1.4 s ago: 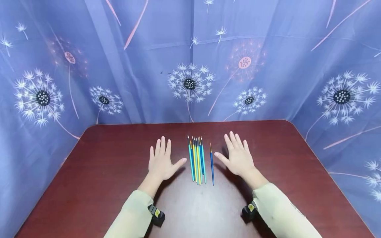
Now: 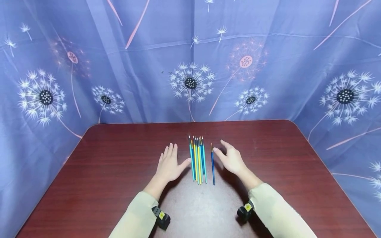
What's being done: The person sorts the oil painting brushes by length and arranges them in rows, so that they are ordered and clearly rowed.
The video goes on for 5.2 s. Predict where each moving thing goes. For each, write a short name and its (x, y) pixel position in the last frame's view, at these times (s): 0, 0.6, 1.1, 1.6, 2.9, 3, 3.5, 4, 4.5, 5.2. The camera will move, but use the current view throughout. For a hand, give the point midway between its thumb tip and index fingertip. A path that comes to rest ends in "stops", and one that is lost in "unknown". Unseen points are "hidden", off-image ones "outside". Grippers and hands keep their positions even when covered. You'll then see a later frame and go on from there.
mint green paintbrush: (192, 159) (192, 159) (192, 159) (190, 158) (188, 156) (188, 156) (185, 155) (183, 157) (177, 156) (165, 157)
dark blue paintbrush: (213, 164) (213, 164) (212, 164) (212, 164) (214, 166) (214, 166) (216, 164) (224, 163) (229, 161) (240, 160)
left hand: (185, 152) (188, 156) (193, 159) (192, 160) (190, 159) (190, 159) (188, 158) (185, 159) (179, 159) (167, 160)
right hand: (220, 144) (218, 151) (214, 157) (213, 159) (213, 160) (213, 161) (216, 158) (225, 157) (231, 156) (242, 154)

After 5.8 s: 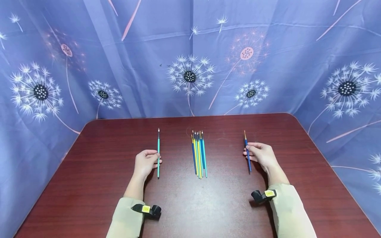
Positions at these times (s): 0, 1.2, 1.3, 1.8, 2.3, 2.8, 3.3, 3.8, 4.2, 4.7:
mint green paintbrush: (159, 153) (150, 155) stops
left hand: (160, 154) (151, 155) (151, 155) (150, 154) (150, 152) (150, 151) (158, 146) (174, 146) (187, 147) (203, 150)

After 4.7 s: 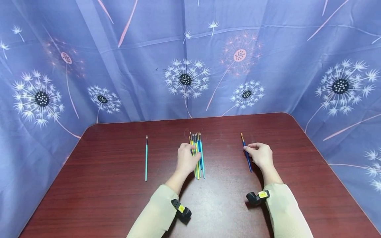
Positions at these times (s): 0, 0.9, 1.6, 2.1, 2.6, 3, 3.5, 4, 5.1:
dark blue paintbrush: (192, 155) (185, 156) (175, 158) stops
mint green paintbrush: (202, 155) (200, 153) (195, 150) (184, 151) (173, 155) (168, 158) (160, 160) (150, 161) (140, 157)
left hand: (200, 151) (205, 153) (199, 151) (187, 154) (177, 157) (171, 159) (163, 160) (153, 163) (142, 158)
right hand: (249, 147) (248, 147) (243, 143) (224, 146) (207, 151) (193, 154) (183, 157) (177, 160) (180, 161)

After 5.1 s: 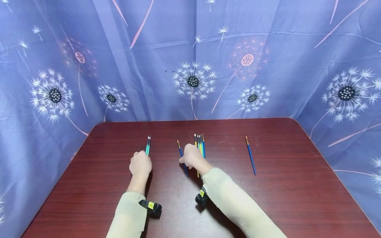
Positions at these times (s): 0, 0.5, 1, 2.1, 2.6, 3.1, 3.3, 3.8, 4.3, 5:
dark blue paintbrush: (183, 159) (183, 158) (184, 157) (192, 158) (200, 158) (211, 156) (216, 155) (226, 155) (234, 156) (247, 154)
yellow paintbrush: (197, 155) (197, 155) (197, 155) (197, 155) (197, 155) (197, 155) (197, 155) (197, 155) (191, 155) (184, 158)
left hand: (148, 157) (148, 157) (148, 156) (154, 149) (168, 148) (183, 153) (189, 154) (197, 157) (197, 160) (196, 160)
right hand: (185, 161) (184, 162) (187, 160) (194, 156) (203, 156) (214, 155) (218, 154) (228, 154) (236, 155) (250, 152)

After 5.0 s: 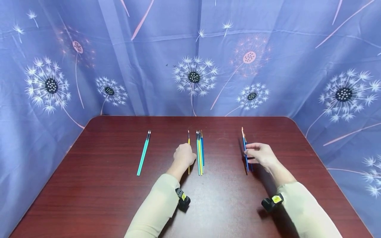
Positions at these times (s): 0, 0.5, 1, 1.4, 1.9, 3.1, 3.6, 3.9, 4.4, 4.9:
dark blue paintbrush: (245, 151) (255, 152) (255, 153) (252, 153) stops
yellow paintbrush: (189, 152) (188, 152) (183, 150) (173, 149) (167, 150) (160, 152) stops
left hand: (194, 156) (190, 157) (186, 155) (176, 154) (169, 155) (162, 156) stops
right hand: (248, 149) (257, 151) (257, 153) (254, 152) (253, 150) (216, 148) (207, 149) (205, 149) (206, 149) (208, 154)

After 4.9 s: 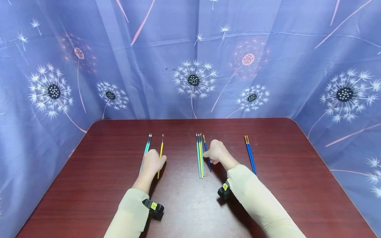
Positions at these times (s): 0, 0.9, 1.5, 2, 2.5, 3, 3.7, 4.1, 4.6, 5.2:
dark blue paintbrush: (207, 153) (209, 153) (209, 153) (212, 153) (216, 155) (223, 153) (235, 151) (244, 151) (254, 151) (259, 152)
left hand: (164, 159) (164, 160) (164, 153) (173, 149) (183, 151) (194, 152) (198, 152) stops
right hand: (209, 156) (211, 156) (211, 153) (213, 150) (218, 148) (223, 149) (235, 149) (244, 149) (253, 148) (260, 150)

